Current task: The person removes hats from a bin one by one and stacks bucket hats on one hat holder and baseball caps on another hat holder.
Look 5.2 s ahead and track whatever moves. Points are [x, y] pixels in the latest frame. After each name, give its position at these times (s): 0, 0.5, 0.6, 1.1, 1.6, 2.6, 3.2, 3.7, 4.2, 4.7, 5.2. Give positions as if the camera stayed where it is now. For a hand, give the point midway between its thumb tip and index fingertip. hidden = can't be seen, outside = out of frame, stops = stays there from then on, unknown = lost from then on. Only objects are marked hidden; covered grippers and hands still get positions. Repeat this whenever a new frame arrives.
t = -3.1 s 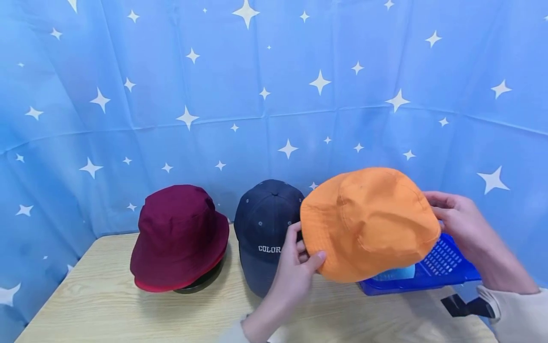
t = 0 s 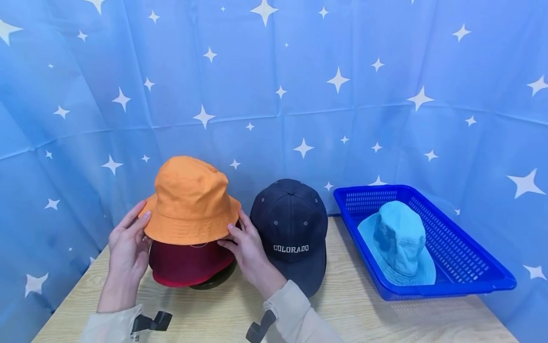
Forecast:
orange bucket hat: [191, 201] [191, 204] [191, 206] [191, 213] [192, 216] [193, 228] stops
left hand: [154, 206] [155, 210] [155, 211] [158, 218] [160, 223] [165, 237] [161, 233] [162, 229] [161, 226] [139, 207] [187, 212]
right hand: [241, 214] [238, 216] [238, 217] [238, 223] [237, 227] [237, 239] [236, 243] [235, 246] [229, 242] [229, 242] [267, 242]

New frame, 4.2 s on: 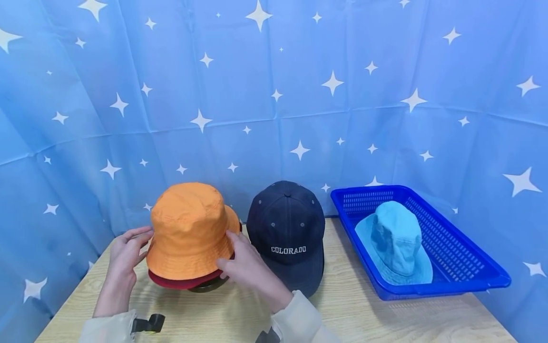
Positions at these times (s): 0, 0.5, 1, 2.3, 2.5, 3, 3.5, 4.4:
light blue bucket hat: [395, 242] [395, 242] [395, 242] [395, 242] [395, 242] [395, 242] [395, 240] [400, 219]
left hand: [159, 229] [136, 211] [184, 215] [367, 263] [369, 259] [371, 254] [372, 255] [360, 239]
right hand: [227, 244] [226, 244] [264, 243] [396, 204] [409, 208] [417, 220] [420, 210] [421, 172]

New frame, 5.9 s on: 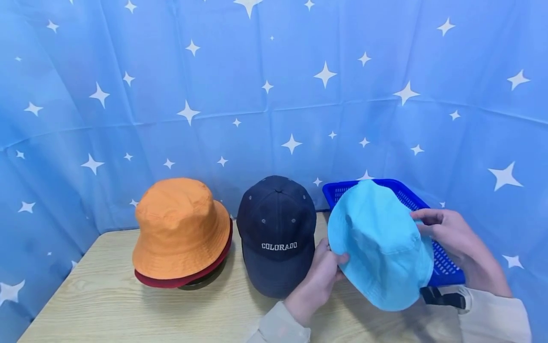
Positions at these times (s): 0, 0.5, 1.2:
light blue bucket hat: [380, 244] [379, 236] [332, 224]
left hand: [354, 247] [347, 235] [301, 227]

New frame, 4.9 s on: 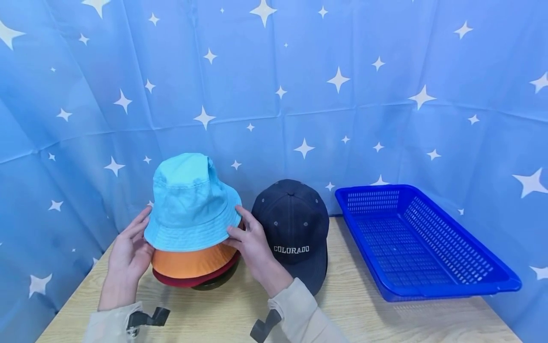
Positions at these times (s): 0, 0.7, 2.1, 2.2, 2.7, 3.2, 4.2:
light blue bucket hat: [191, 204] [191, 208] [194, 227] stops
left hand: [155, 212] [157, 219] [162, 235] [164, 234] [162, 235] [161, 234] [146, 212]
right hand: [239, 216] [238, 215] [238, 238] [239, 238] [240, 239] [241, 240] [305, 228]

